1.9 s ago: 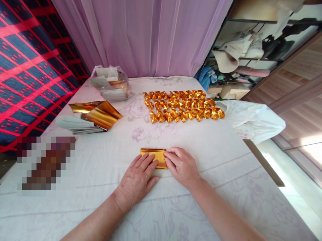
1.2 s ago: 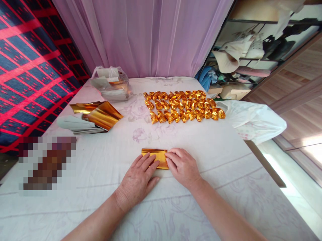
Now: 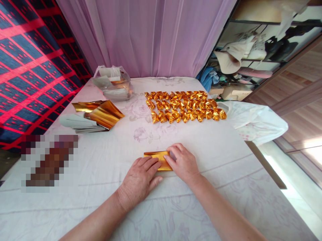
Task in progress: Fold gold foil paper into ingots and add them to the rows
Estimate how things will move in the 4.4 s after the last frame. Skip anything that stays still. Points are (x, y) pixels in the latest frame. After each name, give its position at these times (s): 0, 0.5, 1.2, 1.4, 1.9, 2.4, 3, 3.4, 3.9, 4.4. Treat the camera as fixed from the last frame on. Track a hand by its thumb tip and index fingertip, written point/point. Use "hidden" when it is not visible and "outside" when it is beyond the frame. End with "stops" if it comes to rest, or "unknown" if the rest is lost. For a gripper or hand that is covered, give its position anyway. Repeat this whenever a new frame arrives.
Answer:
left hand: (161, 176)/(162, 165) (147, 159)/(148, 153) (148, 159)/(151, 154) (148, 160)/(151, 153) (148, 158)/(148, 153) (146, 155)/(145, 152) (146, 155)/(145, 156) stops
right hand: (167, 154)/(166, 151) (168, 156)/(167, 153) (168, 156)/(167, 156) (169, 157)/(167, 156) (169, 157)/(167, 152) (169, 157)/(167, 159) (170, 158)/(168, 160) (171, 157)/(168, 159) (170, 156)/(168, 158) (171, 153)/(169, 154)

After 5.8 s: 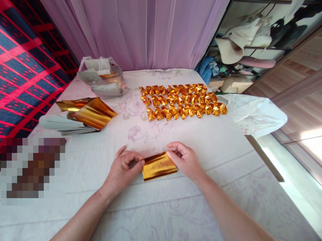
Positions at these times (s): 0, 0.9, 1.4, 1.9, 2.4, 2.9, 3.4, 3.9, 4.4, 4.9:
left hand: (143, 161)/(142, 164) (143, 160)/(142, 163) (142, 159)/(142, 158) (141, 160)/(143, 157) (141, 159)/(143, 158) (142, 159)/(142, 159) (141, 158)/(143, 157) (140, 157)/(143, 153) (142, 160)/(146, 157) (145, 165)/(146, 157)

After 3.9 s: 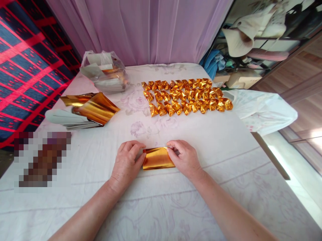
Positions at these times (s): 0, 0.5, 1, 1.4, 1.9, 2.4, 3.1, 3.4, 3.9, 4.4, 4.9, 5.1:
left hand: (143, 151)/(145, 148) (144, 154)/(149, 152) (148, 160)/(149, 152) (146, 158)/(149, 152) (146, 157)/(149, 151) (146, 157)/(149, 150) (148, 158)/(148, 151) (148, 158)/(149, 151) (148, 158)/(149, 151) (147, 158)/(148, 151) (153, 171)/(155, 159) (158, 179)/(158, 160)
right hand: (170, 148)/(166, 147) (171, 147)/(167, 147) (170, 147)/(167, 147) (171, 147)/(167, 147) (170, 147)/(168, 147) (170, 147)/(168, 148) (173, 147)/(168, 150) (174, 147)/(168, 148) (159, 161)/(156, 155) (162, 164)/(160, 155) stops

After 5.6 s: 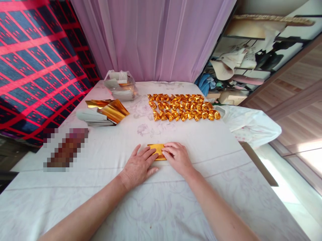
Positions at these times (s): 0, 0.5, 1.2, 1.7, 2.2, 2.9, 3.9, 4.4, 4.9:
left hand: (158, 169)/(158, 156) (158, 168)/(157, 155) (157, 167)/(157, 155) (159, 169)/(161, 155) (161, 174)/(163, 158) (160, 175)/(163, 159) (154, 174)/(156, 161) (152, 174)/(154, 163) (146, 171)/(151, 163)
right hand: (164, 151)/(161, 151) (163, 155)/(161, 150) (174, 158)/(163, 153) (168, 153)/(162, 151) (169, 154)/(162, 152) (166, 158)/(163, 152) stops

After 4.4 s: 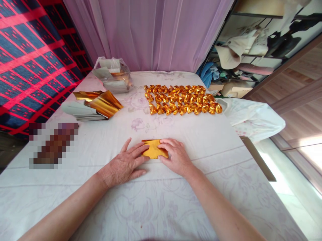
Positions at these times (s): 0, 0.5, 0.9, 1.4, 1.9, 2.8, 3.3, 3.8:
left hand: (145, 171)/(148, 160) (139, 168)/(145, 160) (141, 169)/(144, 161) (141, 167)/(144, 162) (142, 166)/(145, 161) (141, 172)/(145, 160) (143, 158)/(144, 157) (146, 159)/(145, 156)
right hand: (160, 155)/(157, 148) (161, 154)/(158, 148) (160, 154)/(158, 148) (150, 154)/(156, 148) (165, 154)/(163, 149) (166, 154)/(162, 148) (166, 156)/(162, 150) (166, 157)/(164, 153)

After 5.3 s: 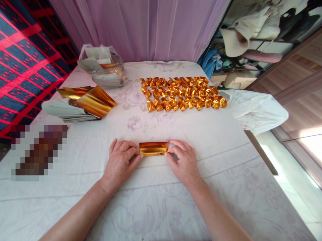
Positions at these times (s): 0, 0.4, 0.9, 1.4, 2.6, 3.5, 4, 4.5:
right hand: (168, 152)/(167, 155) (168, 151)/(168, 154) (167, 151)/(168, 154) (167, 150)/(168, 153) (167, 149)/(169, 154) (168, 149)/(167, 149) (168, 150)/(164, 151) (155, 150)/(163, 149)

